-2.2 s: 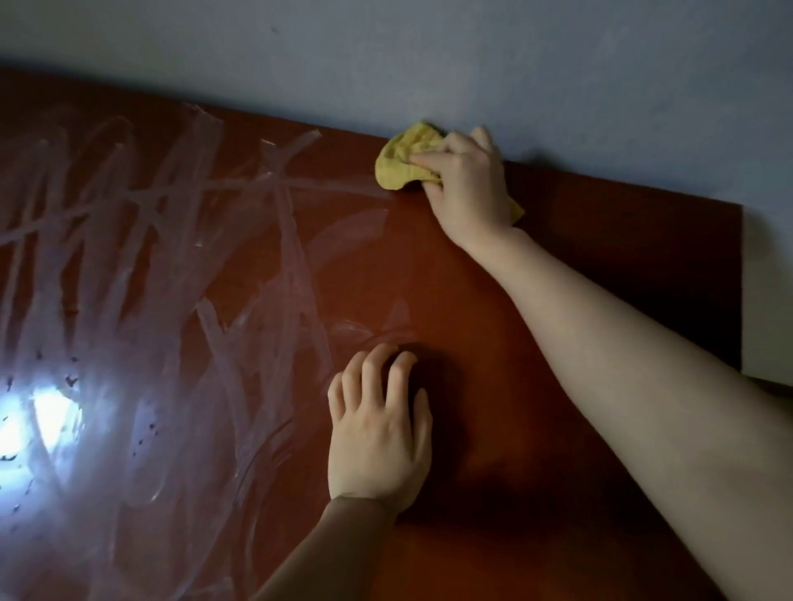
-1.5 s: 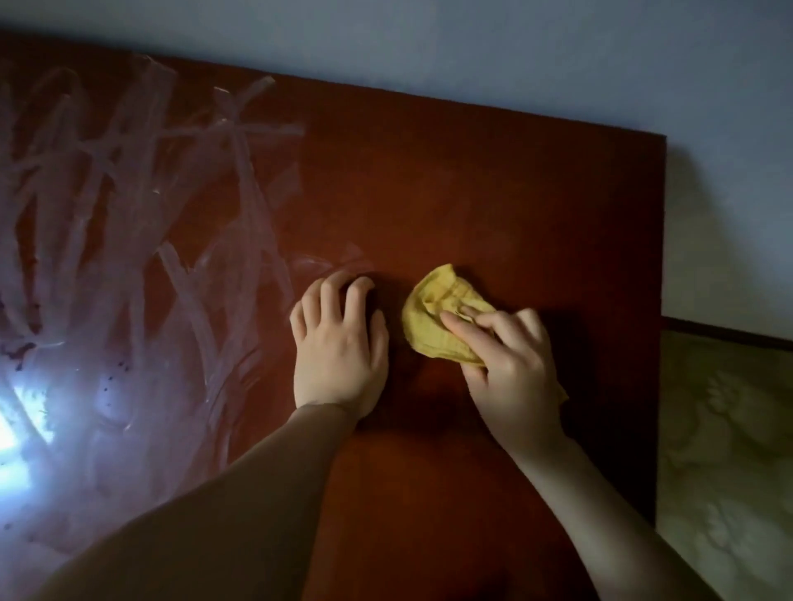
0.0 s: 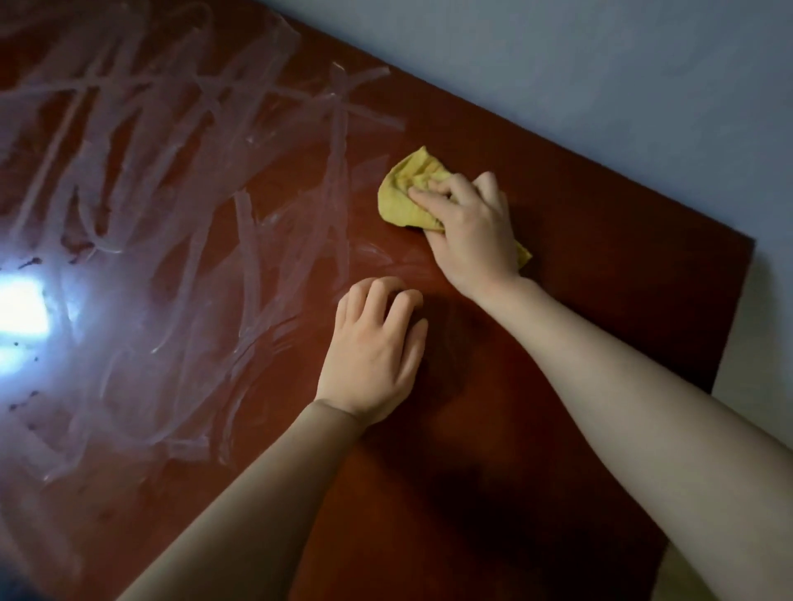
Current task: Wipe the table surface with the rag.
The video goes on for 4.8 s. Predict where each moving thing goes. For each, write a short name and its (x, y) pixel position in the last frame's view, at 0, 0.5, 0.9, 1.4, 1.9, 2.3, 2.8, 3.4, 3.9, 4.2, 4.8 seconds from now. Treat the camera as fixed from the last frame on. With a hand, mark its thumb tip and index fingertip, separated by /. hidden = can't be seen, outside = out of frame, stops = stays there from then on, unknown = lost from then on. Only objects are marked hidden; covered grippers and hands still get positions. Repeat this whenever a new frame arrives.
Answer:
yellow rag: (419, 192) (376, 372) (405, 556) (575, 496) (548, 566) outside (537, 452) (404, 462) outside outside outside
left hand: (416, 315)/(410, 303) (345, 444)/(339, 459) (319, 572)/(321, 525) outside/(353, 535) outside/(351, 533) outside/(352, 521) (342, 589)/(330, 504) outside/(235, 530) outside/(148, 569) outside outside
right hand: (429, 225)/(414, 194) (395, 403)/(367, 369) (434, 590)/(396, 567) (603, 544)/(589, 502) outside/(555, 576) outside (578, 487)/(541, 451) (429, 500)/(400, 467) outside outside (8, 509)/outside

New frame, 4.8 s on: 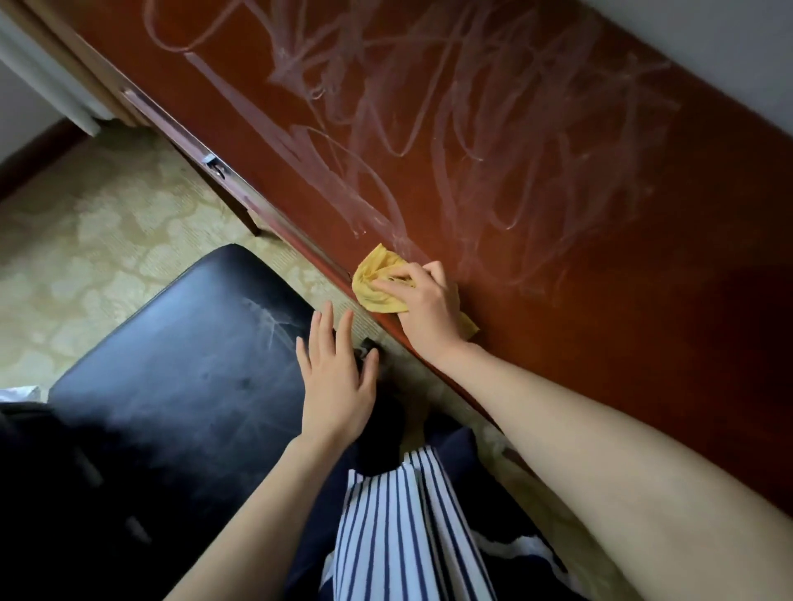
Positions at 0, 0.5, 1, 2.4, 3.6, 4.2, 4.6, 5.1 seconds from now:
yellow rag: (385, 280) (473, 301) (584, 243) (527, 191) (572, 234) (531, 305) (577, 341) (666, 185)
left hand: (370, 344)/(345, 303) (411, 317)/(382, 261) (433, 305)/(350, 278) (470, 306)/(351, 289) (473, 306)/(354, 285) (501, 282)/(465, 218) (529, 268)/(502, 200) (554, 251)/(511, 183)
right hand: (404, 306)/(376, 284) (498, 341)/(472, 298) (592, 272)/(587, 241) (545, 212)/(530, 185) (604, 264)/(573, 229) (558, 356)/(532, 308) (633, 386)/(580, 341) (692, 220)/(671, 180)

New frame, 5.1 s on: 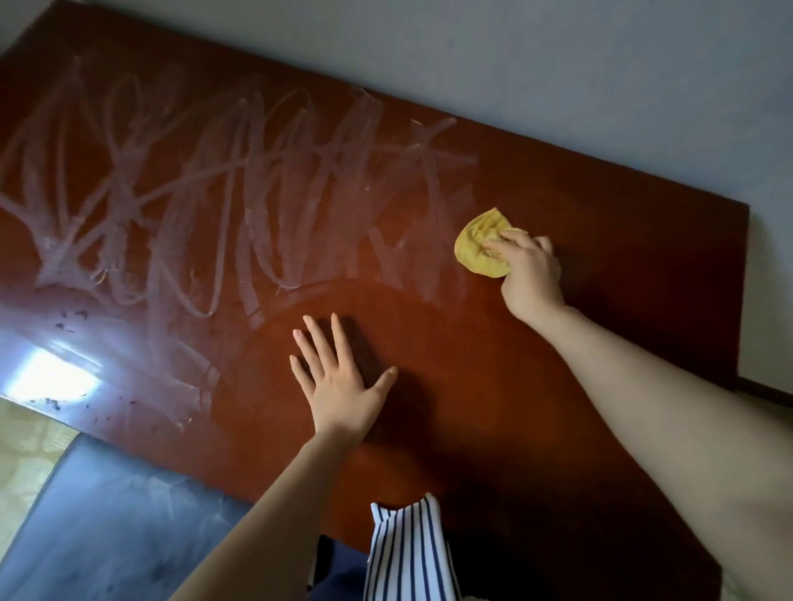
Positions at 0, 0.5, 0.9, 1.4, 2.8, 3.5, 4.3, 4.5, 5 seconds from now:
yellow rag: (486, 244) (428, 348) (439, 378) (521, 333) (443, 199) (406, 339) (484, 161) (434, 184) (389, 310)
left hand: (397, 360)/(327, 309) (397, 360)/(337, 307) (389, 366)/(339, 308) (389, 366)/(339, 308) (406, 368)/(337, 308) (415, 373)/(341, 307) (416, 368)/(334, 305) (415, 366)/(334, 304) (397, 366)/(339, 306)
right hand: (520, 272)/(488, 237) (449, 386)/(420, 351) (460, 377)/(473, 342) (549, 323)/(549, 321) (449, 233)/(434, 203) (435, 372)/(400, 355) (498, 186)/(487, 159) (451, 213)/(427, 187) (407, 343)/(379, 315)

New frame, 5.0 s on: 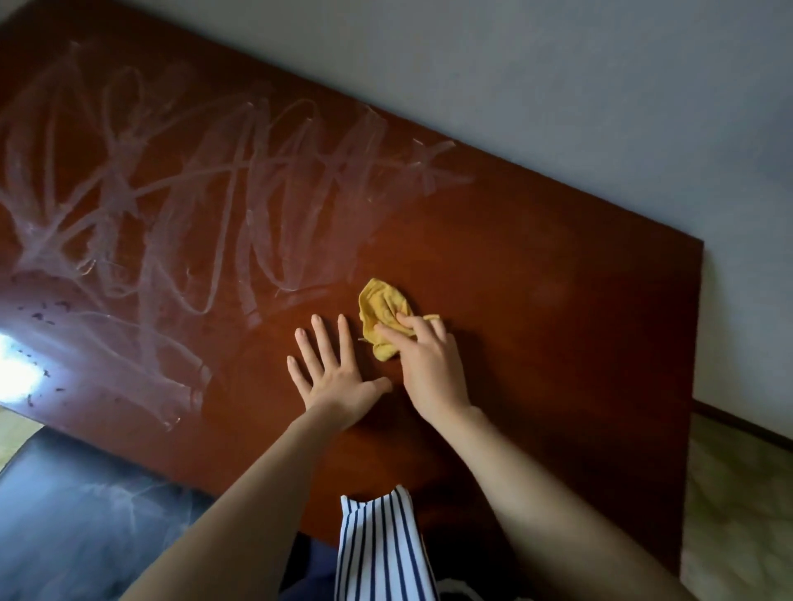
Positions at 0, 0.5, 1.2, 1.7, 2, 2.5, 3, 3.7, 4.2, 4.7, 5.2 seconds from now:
yellow rag: (388, 318) (527, 310) (507, 162) (425, 199) (507, 240) (571, 191) (453, 249) (431, 130) (392, 216) (465, 165) (404, 135)
left hand: (393, 373)/(339, 312) (402, 335)/(387, 297) (422, 305)/(428, 263) (421, 308)/(433, 269) (420, 308)/(429, 270) (423, 307)/(431, 270) (424, 306)/(430, 267) (424, 310)/(428, 270) (423, 309)/(427, 271) (425, 309)/(430, 272) (422, 304)/(424, 267)
right hand: (403, 351)/(378, 322) (532, 349)/(525, 312) (515, 183)/(503, 160) (443, 228)/(420, 204) (522, 271)/(504, 243) (573, 215)/(563, 190) (476, 269)/(451, 257) (439, 142)/(427, 126) (418, 228)/(391, 224) (484, 184)/(463, 166) (412, 146)/(396, 133)

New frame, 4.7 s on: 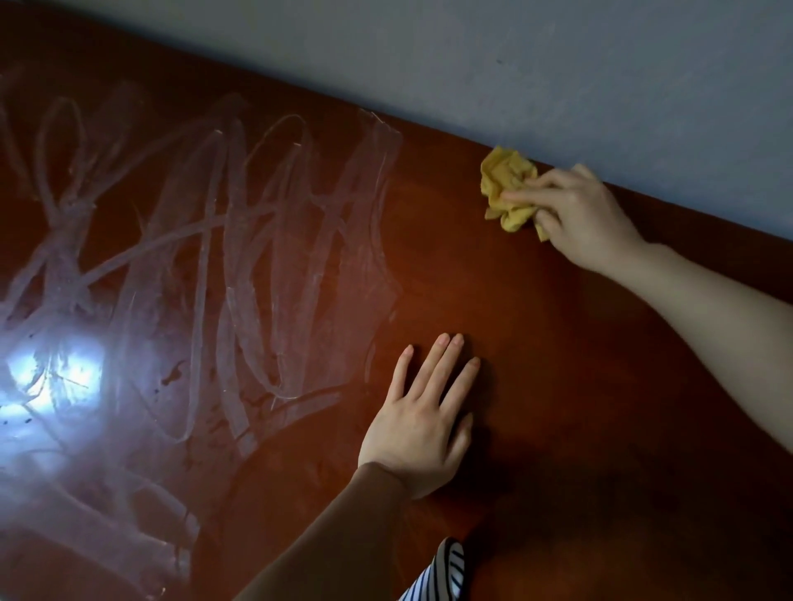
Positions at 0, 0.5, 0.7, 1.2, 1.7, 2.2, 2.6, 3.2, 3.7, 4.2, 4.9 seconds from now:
yellow rag: (511, 190) (424, 156) (369, 211) (342, 321) (317, 533) (358, 386) (415, 254) (266, 471) outside outside (412, 540)
left hand: (468, 413)/(472, 355) (464, 407)/(463, 350) (462, 405)/(462, 357) (406, 489)/(410, 449) outside outside outside outside outside outside outside
right hand: (539, 214)/(508, 192) (435, 171)/(412, 152) (392, 233)/(361, 220) (369, 341)/(333, 329) (355, 552)/(312, 547) (406, 399)/(364, 392) (436, 297)/(417, 246) (313, 493)/(257, 479) outside outside (444, 585)/(407, 525)

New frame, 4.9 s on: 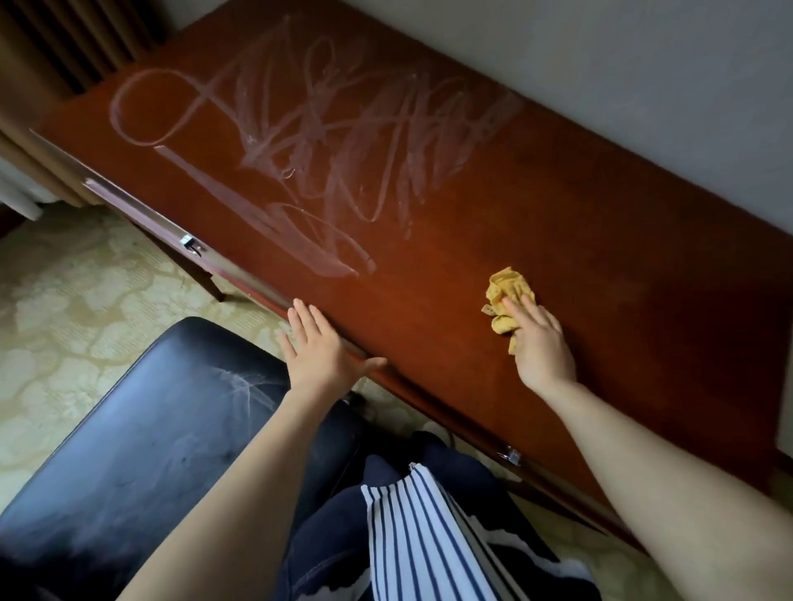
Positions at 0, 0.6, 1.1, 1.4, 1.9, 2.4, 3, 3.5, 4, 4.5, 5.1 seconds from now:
yellow rag: (508, 302) (500, 312) (344, 291) (348, 276) (502, 268) (602, 375) (513, 408) (546, 322) (681, 221) (587, 200) (577, 336)
left hand: (388, 357)/(306, 302) (398, 362)/(310, 303) (396, 358)/(310, 301) (393, 358)/(310, 299) (400, 336)/(334, 286) (457, 376)/(444, 299) (482, 418)/(479, 328) (522, 342)/(515, 265) (564, 282)/(556, 217) (548, 271)/(531, 207) (546, 335)/(542, 263)
right hand: (523, 333)/(507, 292) (495, 340)/(495, 307) (367, 306)/(337, 287) (377, 290)/(345, 266) (519, 300)/(501, 260) (602, 416)/(603, 370) (513, 449)/(505, 403) (571, 350)/(549, 317) (694, 243)/(682, 219) (591, 224)/(579, 197) (580, 364)/(574, 327)

